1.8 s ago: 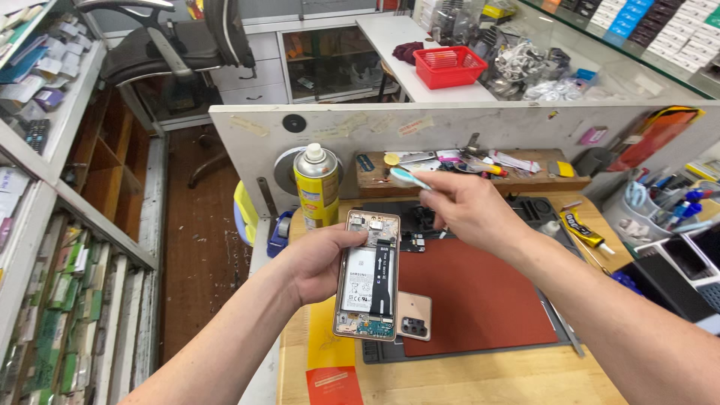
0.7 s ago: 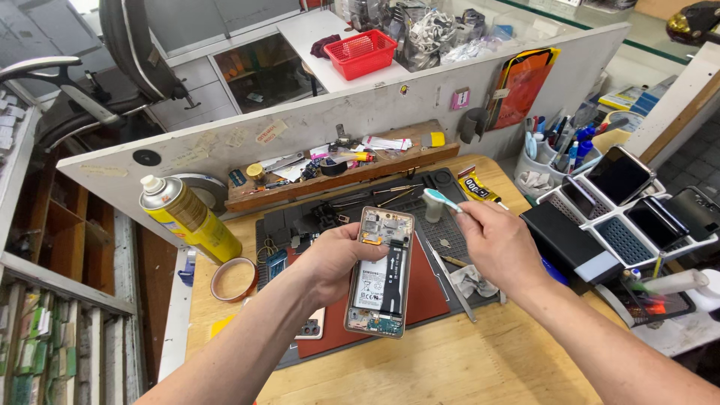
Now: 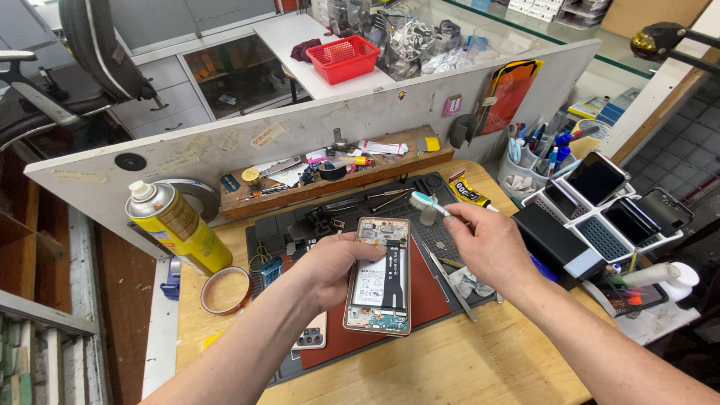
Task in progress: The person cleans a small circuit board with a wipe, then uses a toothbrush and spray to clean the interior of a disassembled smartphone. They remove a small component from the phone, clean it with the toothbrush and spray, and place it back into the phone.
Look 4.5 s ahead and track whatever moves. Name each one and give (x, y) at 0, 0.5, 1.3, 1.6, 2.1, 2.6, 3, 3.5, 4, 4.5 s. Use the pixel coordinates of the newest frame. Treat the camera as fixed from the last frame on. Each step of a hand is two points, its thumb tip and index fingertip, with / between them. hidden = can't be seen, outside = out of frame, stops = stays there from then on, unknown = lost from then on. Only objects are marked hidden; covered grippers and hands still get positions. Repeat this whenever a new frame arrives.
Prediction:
opened smartphone with exposed battery: (379, 277) (382, 288) (375, 278) (371, 264) (369, 258) (360, 257) (378, 276) (385, 268) stops
white and teal toothbrush: (452, 217) (436, 241) (438, 219) (438, 235) (437, 236) (447, 275) (490, 272) (478, 264) stops
left hand: (382, 249)/(389, 241) (388, 263)/(398, 242) (379, 253)/(385, 240) (372, 240)/(379, 228) (364, 234)/(367, 219) (342, 243)/(350, 236) (363, 263)/(367, 257) (367, 256)/(367, 254) (379, 305)/(372, 301) (389, 313)/(382, 302)
right hand: (448, 224)/(445, 215) (417, 245)/(410, 232) (417, 226)/(414, 214) (428, 240)/(423, 231) (433, 242)/(429, 233) (429, 258)/(426, 270) (472, 269)/(482, 254) (412, 296)/(406, 290) (404, 293)/(398, 284) (400, 296)/(404, 277)

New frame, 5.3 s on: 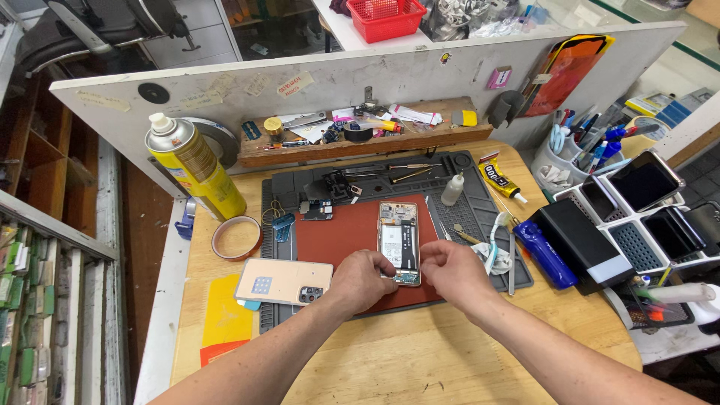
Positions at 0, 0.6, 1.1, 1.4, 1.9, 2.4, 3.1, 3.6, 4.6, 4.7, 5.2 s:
crumpled white wipe: (488, 256) (488, 256) (488, 256) (488, 256) (482, 219) (458, 187) hidden hidden (488, 248) stops
small brass-colored pry tool: (467, 236) (467, 236) (467, 236) (467, 236) hidden hidden (428, 213) (431, 234) (415, 262) (415, 260) (414, 254)
left hand: (396, 289)/(390, 279) (393, 289)/(384, 277) (391, 284)/(384, 277) (390, 284)/(384, 277) (392, 285)/(384, 280) (398, 248)/(391, 249) (392, 221)/(395, 227) (383, 249)/(380, 243) (391, 283)/(389, 259) stops
right hand: (424, 267)/(422, 255) (427, 272)/(426, 268) (481, 263)/(488, 254) (486, 250)/(490, 242) (476, 226)/(488, 224) (458, 201)/(456, 194) (434, 200)/(433, 208) (428, 228)/(432, 216) (416, 259)/(415, 251) (414, 259)/(414, 249) (419, 253)/(419, 245)

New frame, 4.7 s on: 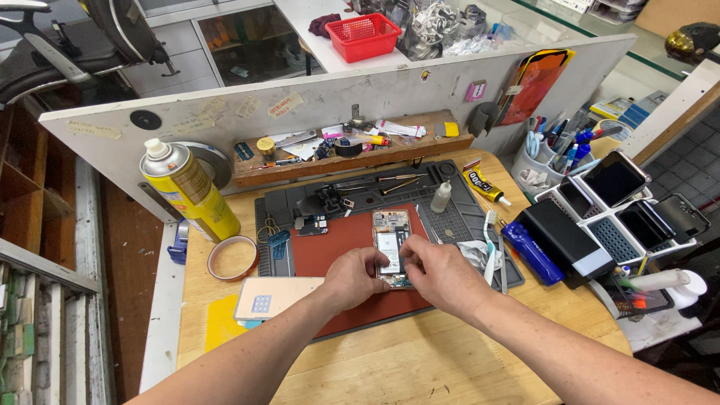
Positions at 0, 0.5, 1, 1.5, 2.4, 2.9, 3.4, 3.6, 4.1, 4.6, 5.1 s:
left hand: (388, 291)/(384, 267) (388, 291)/(385, 269) (389, 291)/(386, 267) (393, 295)/(386, 260) (385, 307)/(380, 263) (385, 303)/(380, 258) (395, 267)/(382, 238) (393, 265)/(380, 235) (396, 261)/(375, 232) (395, 255)/(391, 244) (393, 255)/(391, 246)
right hand: (408, 265)/(408, 256) (413, 259)/(413, 251) (413, 260)/(412, 251) (406, 266)/(407, 256) (400, 241)/(398, 229) (400, 239)/(402, 227) (400, 239)/(405, 230) (397, 237)/(402, 227) (397, 229)/(401, 219) (400, 235)/(397, 230) (395, 231)/(401, 225)

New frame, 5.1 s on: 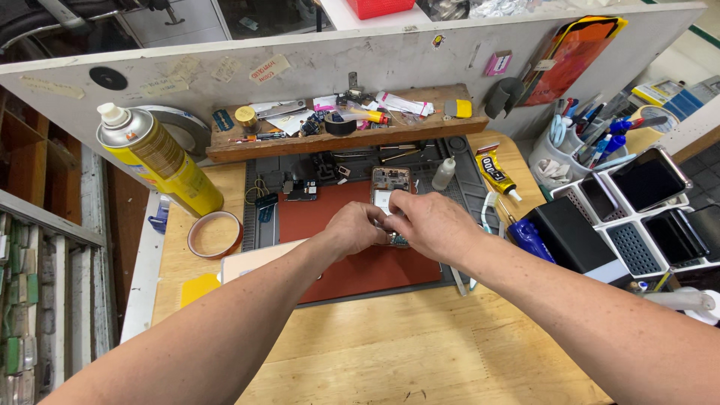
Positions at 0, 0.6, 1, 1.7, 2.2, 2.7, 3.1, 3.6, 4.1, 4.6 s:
small brass-colored pry tool: hidden hidden hidden (406, 211) (434, 202) (417, 209) (411, 216) (408, 214) (404, 220) (404, 220)
left hand: (389, 242)/(388, 231) (388, 238)/(388, 228) (384, 241)/(386, 229) (391, 242)/(383, 232) (330, 198)/(331, 196) (362, 229)/(357, 211) (380, 250)/(373, 217) (377, 242)/(373, 216) stops
right hand: (391, 220)/(399, 213) (395, 216)/(389, 210) (407, 220)/(396, 211) (409, 213)/(405, 205) (431, 202)/(430, 195) (411, 211)/(410, 205) (408, 221)/(405, 211) stops

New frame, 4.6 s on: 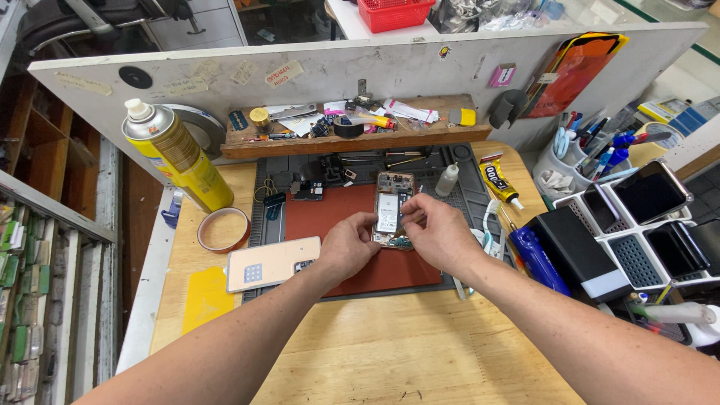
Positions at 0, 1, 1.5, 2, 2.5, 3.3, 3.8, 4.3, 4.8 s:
small brass-colored pry tool: (406, 225) hidden hidden hidden hidden (425, 202) (468, 219) (461, 225) (463, 223)
left hand: (378, 247)/(376, 221) (383, 247)/(382, 241) (385, 242)/(384, 241) (387, 243)/(383, 240) (381, 245)/(382, 240) (336, 204)/(336, 199) (336, 204)/(337, 198) (377, 231)/(374, 230) (379, 243)/(377, 238)
right hand: (407, 224)/(405, 213) (388, 227)/(378, 225) (379, 238)/(379, 227) (379, 224)/(369, 221) (393, 222)/(381, 216) (415, 204)/(413, 193) (460, 226)/(462, 227) (463, 239)/(462, 237) (441, 258)/(440, 243)

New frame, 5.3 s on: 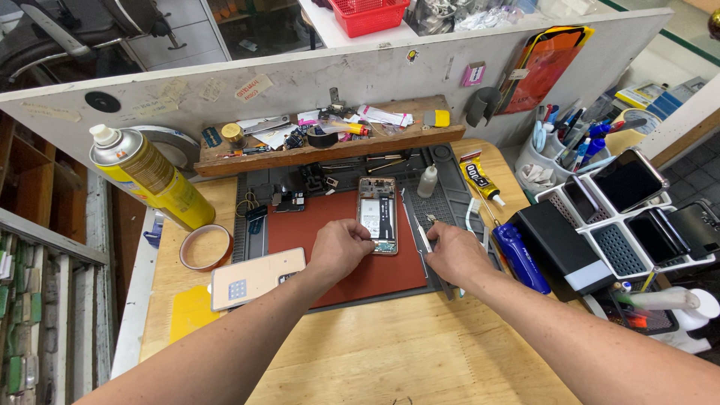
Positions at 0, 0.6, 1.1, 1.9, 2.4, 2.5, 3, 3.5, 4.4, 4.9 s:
right hand: (431, 257)/(432, 239) (430, 259)/(432, 240) (400, 234)/(390, 214) (387, 245)/(373, 233) (384, 242)/(373, 226) (384, 242)/(371, 224) (392, 230)/(376, 203) (390, 246)/(366, 216) (381, 232)/(368, 211) (395, 235)/(391, 227)

